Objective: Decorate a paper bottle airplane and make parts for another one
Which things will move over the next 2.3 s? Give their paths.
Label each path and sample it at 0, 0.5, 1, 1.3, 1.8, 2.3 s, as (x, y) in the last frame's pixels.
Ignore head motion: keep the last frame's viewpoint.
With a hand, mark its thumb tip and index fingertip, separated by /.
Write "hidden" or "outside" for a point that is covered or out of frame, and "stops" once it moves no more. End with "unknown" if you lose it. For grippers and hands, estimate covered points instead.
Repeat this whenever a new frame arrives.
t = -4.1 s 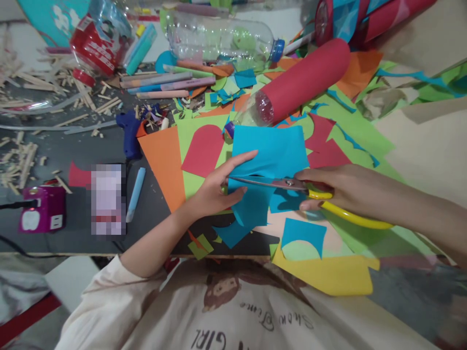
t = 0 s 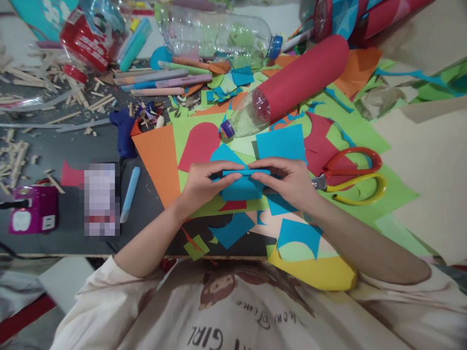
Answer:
left hand: (243, 174)/(246, 172) (244, 173)/(245, 173) (237, 166)/(239, 164) (235, 163)/(236, 161) (230, 164)/(234, 163) (241, 175)/(244, 176)
right hand: (247, 174)/(243, 170) (250, 172)/(245, 173) (253, 167)/(249, 167) (257, 162)/(253, 163) (257, 161)/(254, 167) (249, 173)/(242, 177)

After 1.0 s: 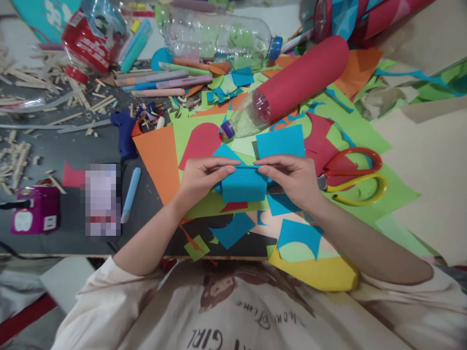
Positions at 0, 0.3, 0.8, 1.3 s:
left hand: (237, 166)/(239, 164) (236, 163)/(236, 162) (231, 164)/(234, 163) (241, 175)/(244, 176)
right hand: (253, 167)/(249, 167) (257, 163)/(253, 163) (257, 161)/(255, 167) (250, 174)/(242, 177)

